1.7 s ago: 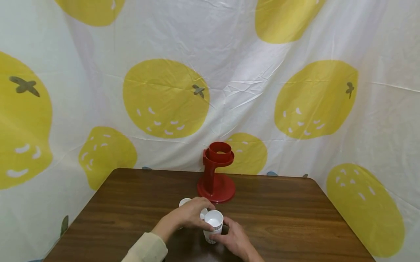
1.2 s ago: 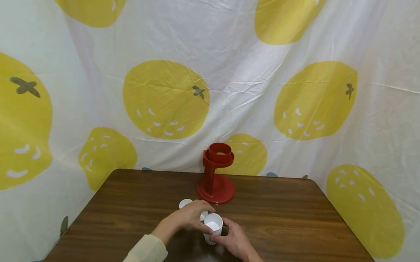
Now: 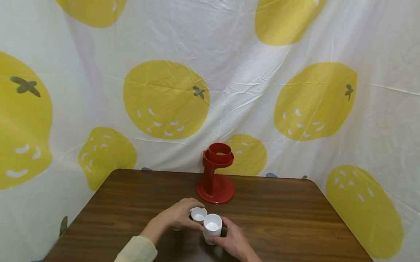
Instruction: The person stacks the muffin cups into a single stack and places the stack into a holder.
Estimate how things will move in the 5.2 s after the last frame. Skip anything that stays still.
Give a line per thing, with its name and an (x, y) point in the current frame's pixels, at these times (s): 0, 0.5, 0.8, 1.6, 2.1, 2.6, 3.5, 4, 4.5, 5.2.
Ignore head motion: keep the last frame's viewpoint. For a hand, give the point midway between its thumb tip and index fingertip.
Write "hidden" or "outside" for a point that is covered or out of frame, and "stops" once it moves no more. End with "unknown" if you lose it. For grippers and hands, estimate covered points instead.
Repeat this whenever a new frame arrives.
white paper muffin cup: (177, 229) (177, 229) (177, 229) (177, 229) (178, 221) (177, 219) (177, 212) (182, 207) (186, 205) (190, 204)
left hand: (207, 213) (199, 209) (193, 206) (182, 212) (182, 215) (181, 215) (182, 206) (186, 203) (190, 201) (195, 200)

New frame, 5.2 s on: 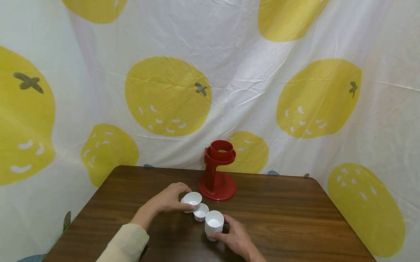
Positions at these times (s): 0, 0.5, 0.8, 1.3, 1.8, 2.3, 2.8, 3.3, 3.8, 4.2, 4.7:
white paper muffin cup: (192, 201) (196, 200) (198, 200) (202, 202) (207, 205) (210, 209) (214, 214) (215, 217) (214, 220) (214, 220) hidden
left hand: (197, 197) (200, 197) (202, 197) (205, 198) (210, 202) (213, 206) (216, 209) (217, 213) (217, 215) (215, 214) (212, 211)

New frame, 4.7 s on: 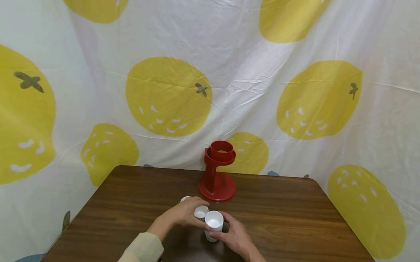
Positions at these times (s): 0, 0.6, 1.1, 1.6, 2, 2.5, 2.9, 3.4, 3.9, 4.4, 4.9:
left hand: (212, 211) (205, 204) (194, 195) (190, 194) (190, 197) (191, 199) (191, 200) (191, 200) (189, 198) (190, 194) (194, 191)

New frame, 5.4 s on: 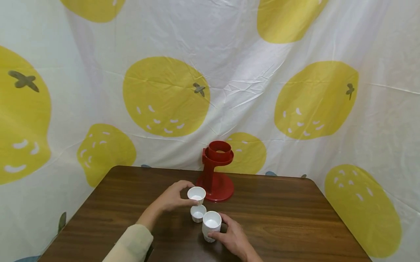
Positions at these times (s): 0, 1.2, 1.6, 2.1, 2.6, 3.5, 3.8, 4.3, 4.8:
white paper muffin cup: (196, 196) (210, 207) (212, 210) (213, 214) (213, 217) (212, 220) (212, 220) hidden hidden
left hand: (200, 192) (213, 203) (214, 206) (215, 210) (215, 213) (214, 215) (212, 214) (206, 207) (201, 205)

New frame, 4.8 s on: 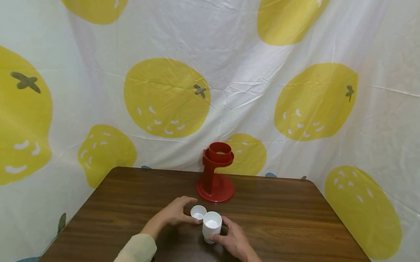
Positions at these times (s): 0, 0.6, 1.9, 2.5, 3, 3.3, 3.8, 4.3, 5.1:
white paper muffin cup: (198, 214) (198, 214) (197, 213) (195, 209) (194, 206) (194, 203) (197, 200) (203, 199) (211, 208)
left hand: (201, 206) (199, 207) (200, 210) (198, 205) (197, 201) (197, 199) (200, 197) (206, 196) (213, 204)

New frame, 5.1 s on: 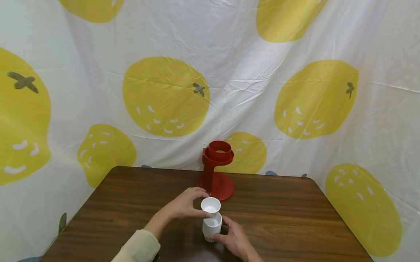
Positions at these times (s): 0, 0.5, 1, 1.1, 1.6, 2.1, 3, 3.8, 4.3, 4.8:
stack of white muffin cups: (212, 229) (212, 231) (212, 230) (212, 230) (212, 229) (212, 227) (213, 220) (216, 176) (220, 148) (223, 132)
white paper muffin cup: (211, 207) (212, 214) (212, 217) (212, 217) (213, 219) (212, 219) hidden hidden hidden hidden
left hand: (213, 203) (214, 209) (214, 212) (214, 212) (213, 213) (212, 215) (213, 213) (214, 171) (219, 145) (223, 131)
right hand: (214, 221) (214, 222) (214, 222) (214, 222) (214, 222) (214, 222) (217, 214) (220, 172) (221, 147) (226, 132)

